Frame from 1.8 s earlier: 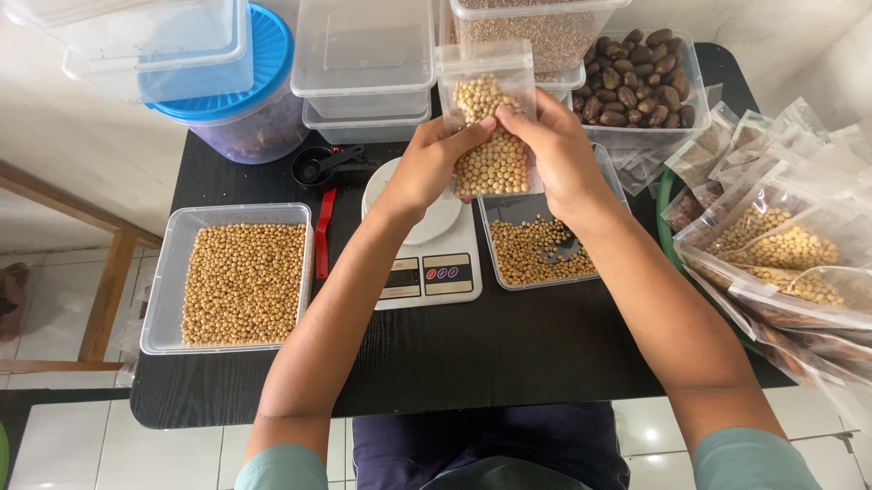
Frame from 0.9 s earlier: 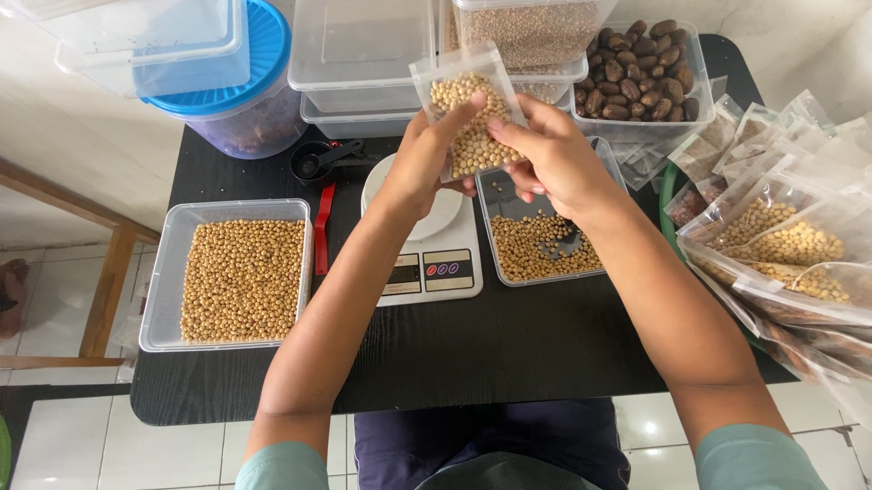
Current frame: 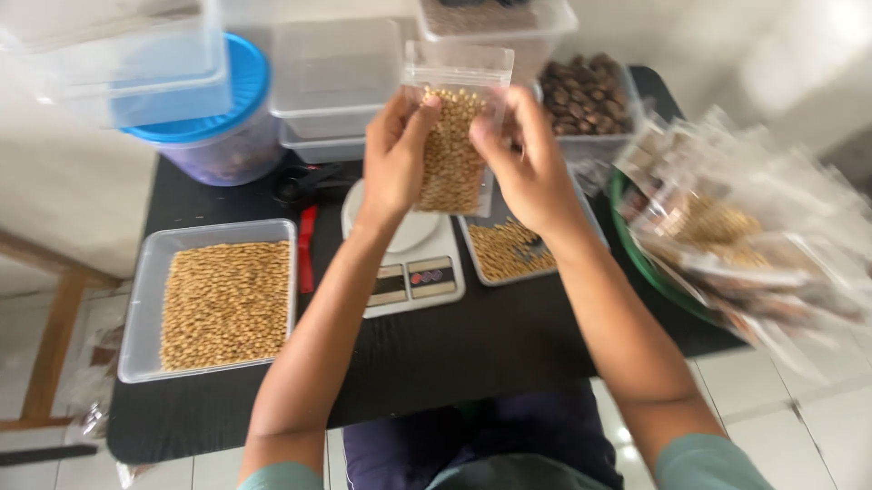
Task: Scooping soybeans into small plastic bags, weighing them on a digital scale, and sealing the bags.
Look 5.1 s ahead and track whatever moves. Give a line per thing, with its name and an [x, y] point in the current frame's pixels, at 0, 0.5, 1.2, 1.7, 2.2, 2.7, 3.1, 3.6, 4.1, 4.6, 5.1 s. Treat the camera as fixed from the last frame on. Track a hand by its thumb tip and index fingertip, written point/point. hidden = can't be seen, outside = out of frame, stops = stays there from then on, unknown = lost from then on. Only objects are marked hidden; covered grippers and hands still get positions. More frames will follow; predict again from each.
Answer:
clear zip bag full of soybeans: [454, 133] [614, 243] outside [849, 139] [829, 107] [786, 129] [752, 156] [750, 165] [750, 165] [750, 165] hidden
small clear zip bag: hidden hidden hidden hidden hidden hidden hidden hidden hidden [719, 26] [641, 63]
left hand: [433, 102]/[433, 122] [615, 209]/[609, 209] outside outside outside [776, 106]/[835, 59] [748, 147]/[783, 126] [646, 91]/[641, 90] [628, 91]/[619, 96] [668, 80]/[684, 18] [659, 131]/outside
right hand: [474, 126]/[471, 101] [705, 232]/[691, 232] outside outside outside [826, 118]/[830, 114] [784, 159]/[781, 143] [726, 75]/[727, 81] [629, 121]/[638, 127] [738, 29]/[731, 12] [673, 23]/[674, 26]

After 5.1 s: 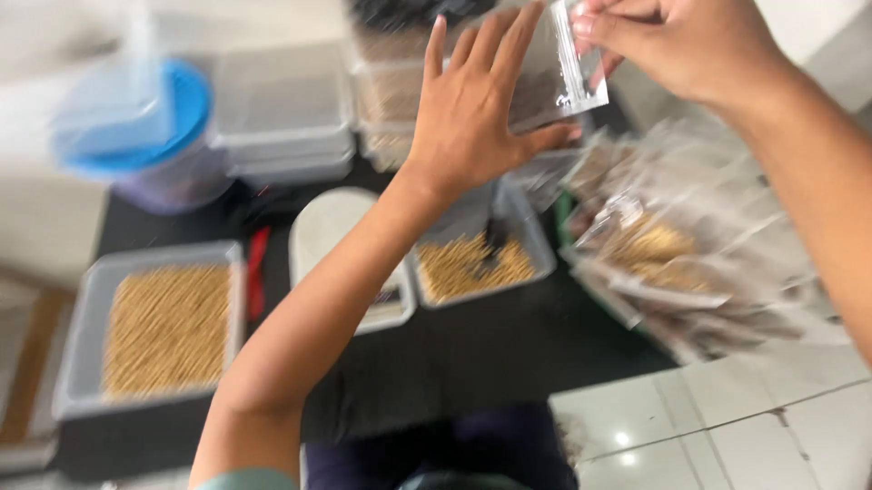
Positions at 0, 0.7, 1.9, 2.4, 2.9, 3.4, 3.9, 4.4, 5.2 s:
small clear zip bag: [556, 65] [347, 199] [366, 212] [366, 215] [368, 215] [375, 225] [386, 229] [387, 233] [389, 255]
left hand: [586, 131]/[535, 4] [384, 209]/[314, 165] [404, 225]/[348, 180] [400, 221]/[353, 183] [401, 224]/[354, 187] [408, 234]/[374, 197] [413, 256]/[379, 197] [410, 265]/[382, 195] [407, 282]/[401, 220]
right hand: [580, 23]/[584, 26] [360, 222]/[353, 179] [404, 230]/[394, 206] [406, 233]/[388, 226] [408, 233]/[386, 208] [406, 233]/[400, 218] [401, 256]/[389, 239] [411, 261]/[407, 236] [388, 288]/[395, 267]

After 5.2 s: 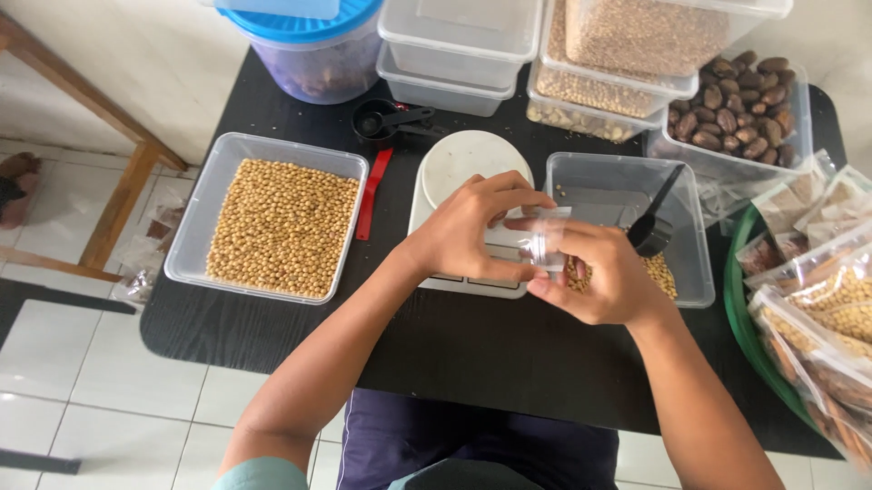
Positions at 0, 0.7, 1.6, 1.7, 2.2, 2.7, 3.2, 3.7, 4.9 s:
small clear zip bag: [529, 242] [530, 215] [505, 229] [507, 233] [527, 262] [528, 267] [536, 268] [528, 273] [548, 255]
black measuring scoop: [651, 225] [651, 225] [633, 252] [634, 250] [629, 251] [614, 253] [627, 247] [636, 196] [678, 180]
left hand: [540, 281]/[551, 206] [548, 246]/[548, 183] [533, 207]/[532, 172] [535, 204]/[538, 176] [567, 227]/[549, 210] [577, 228]/[561, 223] [582, 233]/[564, 222] [572, 241]/[562, 220] [589, 271]/[578, 209]
right hand: [523, 283]/[529, 258] [625, 194]/[610, 198] [643, 201]/[652, 204] [645, 200]/[659, 205] [627, 213]/[638, 209] [610, 225]/[618, 209] [629, 220]/[629, 199] [637, 207]/[646, 195] [667, 191]/[674, 209]

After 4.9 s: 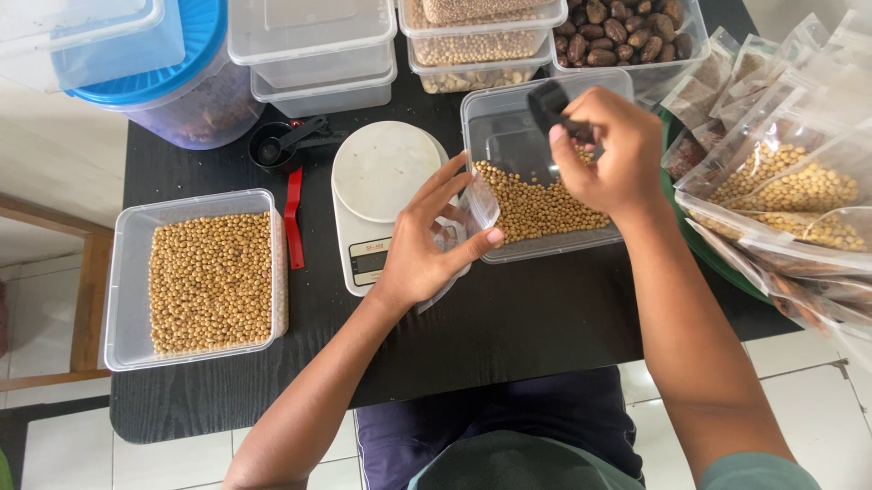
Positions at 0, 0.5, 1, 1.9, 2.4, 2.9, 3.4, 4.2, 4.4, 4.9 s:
small clear zip bag: [461, 229] [463, 229] [463, 231] [459, 214] [437, 186] [430, 182] [425, 182] [449, 221] [453, 230] [443, 210]
black measuring scoop: [559, 113] [620, 70] [583, 93] [539, 137] [539, 88] [505, 74] [488, 92] stops
left hand: [498, 234]/[479, 172] [497, 232]/[478, 173] [499, 232]/[475, 176] [495, 228]/[456, 174] [470, 207]/[414, 135] [468, 205]/[413, 126] [464, 202]/[411, 124] [472, 265]/[461, 174] [482, 272]/[474, 187] [478, 238]/[462, 167]
right hand: [557, 126]/[573, 141] [631, 69]/[633, 87] [591, 92]/[598, 98] [549, 116]/[568, 96] [561, 88]/[575, 80] [505, 100]/[503, 64] [508, 171]/[474, 174] [460, 252]/[452, 246] [467, 259]/[457, 247] [516, 204]/[474, 213]

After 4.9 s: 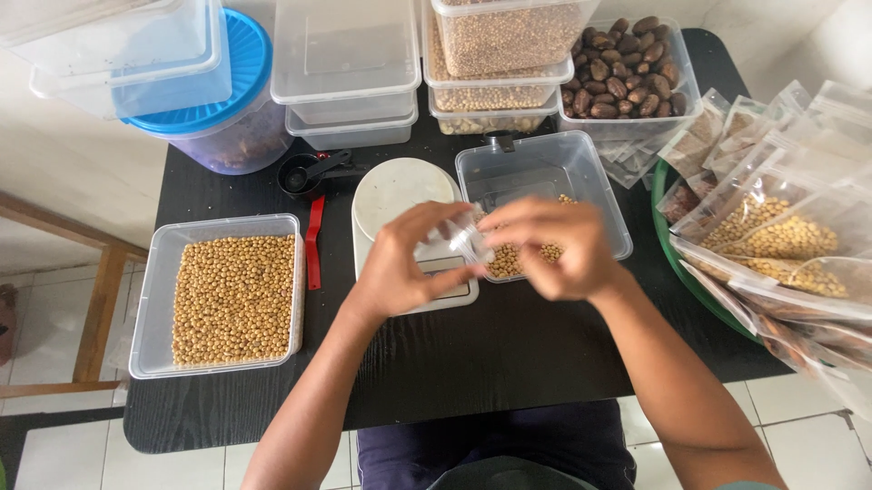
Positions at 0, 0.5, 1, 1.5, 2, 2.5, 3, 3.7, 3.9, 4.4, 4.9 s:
small clear zip bag: [456, 242] [438, 256] [459, 265] [406, 250] [413, 250] [404, 244] [431, 226] [450, 237] stops
clear plastic tub with a few soybeans: [542, 201] [532, 207] [527, 188] [492, 143] [487, 127] [498, 114] [575, 93] [560, 107] [558, 110] [552, 121] [549, 122]
left hand: [488, 269]/[475, 205] [475, 242]/[452, 209] [498, 257]/[471, 224] [407, 206]/[413, 182] [409, 207]/[408, 178] [410, 229]/[403, 175] [467, 249]/[421, 185] [484, 257]/[441, 193] [484, 259]/[442, 194] [489, 257]/[444, 194] [489, 253]/[441, 192]
right hand: [523, 241]/[485, 247] [571, 187]/[597, 153] [589, 165]/[582, 149] [619, 151]/[584, 112] [548, 194]/[555, 128] [529, 214]/[554, 153] [564, 198]/[642, 140] [547, 214]/[603, 144] [547, 221]/[604, 142] [542, 228]/[602, 143] [537, 228]/[599, 155]

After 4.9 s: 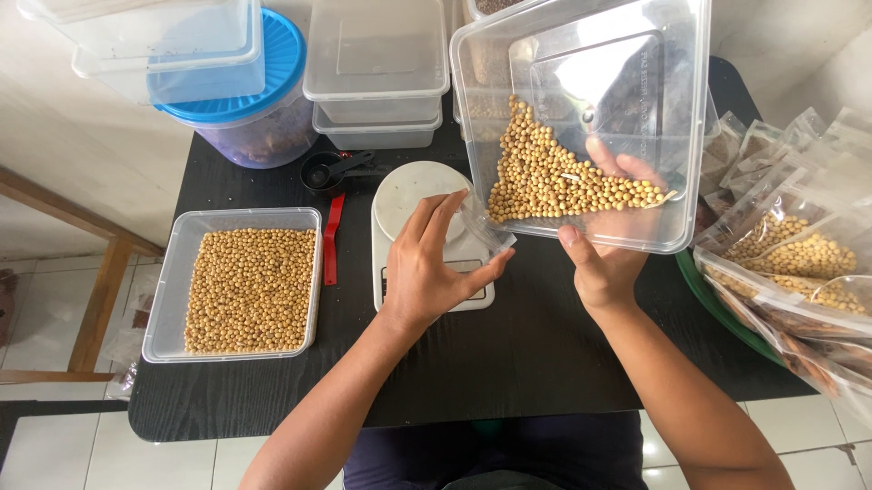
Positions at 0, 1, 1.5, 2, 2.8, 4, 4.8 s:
right hand: [563, 229]/[628, 161] [564, 233]/[631, 160] [561, 235]/[629, 162] [560, 237]/[627, 162] [556, 240]/[629, 161] [552, 248]/[626, 169] [561, 240]/[629, 161]

